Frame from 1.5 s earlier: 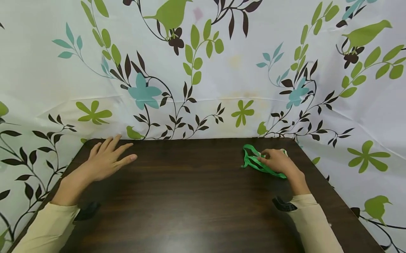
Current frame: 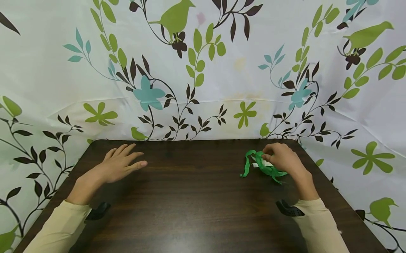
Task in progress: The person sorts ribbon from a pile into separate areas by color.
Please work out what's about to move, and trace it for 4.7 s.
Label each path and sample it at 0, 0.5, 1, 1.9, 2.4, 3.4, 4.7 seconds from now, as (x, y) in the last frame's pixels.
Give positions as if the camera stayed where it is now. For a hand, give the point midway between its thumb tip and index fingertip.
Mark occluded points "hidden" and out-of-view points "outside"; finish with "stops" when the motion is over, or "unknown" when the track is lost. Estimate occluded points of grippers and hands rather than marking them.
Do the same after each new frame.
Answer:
green ribbon: (264, 165) (265, 162) (266, 165) (238, 190) (211, 202) (201, 186) (201, 154)
left hand: (140, 160) (142, 160) (149, 162) (177, 169) (183, 169) (180, 178) (158, 162)
right hand: (263, 157) (261, 149) (258, 149) (214, 179) (185, 192) (196, 177) (223, 153)

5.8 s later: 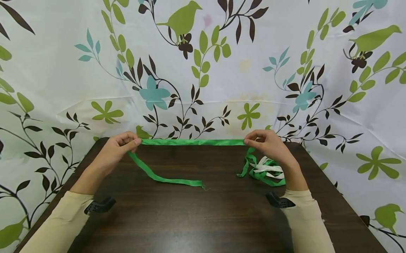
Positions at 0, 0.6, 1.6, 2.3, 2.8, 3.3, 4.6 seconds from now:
green ribbon: (187, 142) (188, 140) (191, 138) (195, 136) (202, 140) (205, 145) (202, 155)
left hand: (134, 143) (121, 141) (104, 137) (103, 133) (108, 137) (114, 140) (132, 144)
right hand: (244, 143) (253, 140) (279, 141) (289, 140) (292, 144) (293, 148) (279, 165)

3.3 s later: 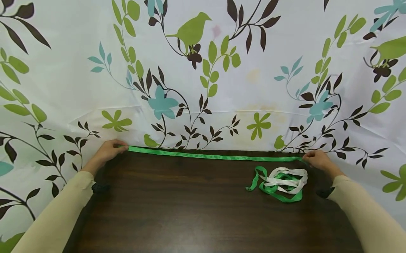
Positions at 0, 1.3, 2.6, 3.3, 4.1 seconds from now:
green ribbon: (213, 157) (209, 174) stops
green ribbon: hidden hidden (275, 189) (281, 192) (276, 198)
left hand: (123, 147) (139, 153) (163, 175) (198, 178) (233, 180)
right hand: (307, 160) (292, 178) (281, 200) (276, 185) (264, 189)

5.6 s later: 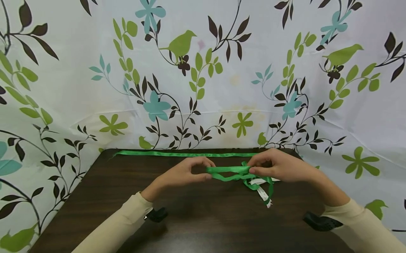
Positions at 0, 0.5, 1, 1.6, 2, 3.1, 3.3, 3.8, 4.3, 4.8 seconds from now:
green ribbon: (225, 169) (216, 165) (213, 164) (208, 166) (205, 166) (198, 158) (197, 159) (194, 156) stops
left hand: (210, 177) (190, 172) (176, 168) (159, 168) (147, 166) (126, 159) (124, 159) (122, 156) (123, 155) (125, 156)
right hand: (250, 175) (255, 169) (258, 167) (265, 166) (269, 167) (266, 159) (266, 159) (261, 158) (256, 156) (256, 159)

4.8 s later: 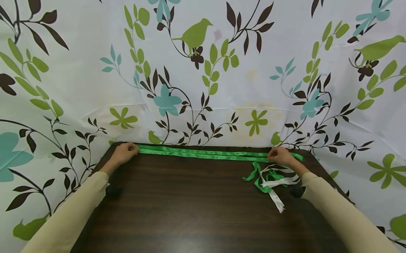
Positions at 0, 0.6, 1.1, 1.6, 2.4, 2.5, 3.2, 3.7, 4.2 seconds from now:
left hand: (134, 151) (135, 151) (134, 150) (130, 143) (155, 154) (159, 156) (182, 170) (189, 176) (207, 180)
right hand: (269, 160) (269, 161) (273, 157) (276, 160) (254, 171) (253, 171) (252, 177) (247, 177) (239, 179)

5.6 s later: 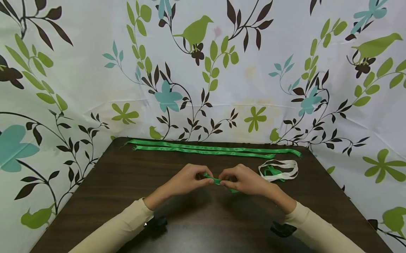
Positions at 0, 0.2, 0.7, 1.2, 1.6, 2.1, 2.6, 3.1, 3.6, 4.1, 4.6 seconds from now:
green ribbon: (233, 190) (232, 189) (219, 178) (210, 178) (207, 175) (208, 175) (207, 175) (204, 173) (203, 172) (202, 172) (202, 167)
left hand: (212, 184) (209, 183) (201, 176) (177, 173) (167, 171) (164, 170) (160, 166) (145, 162) (136, 160) (130, 159) (125, 156)
right hand: (218, 187) (219, 187) (225, 186) (232, 187) (236, 185) (242, 185) (245, 190) (252, 190) (258, 190) (265, 190) (272, 182)

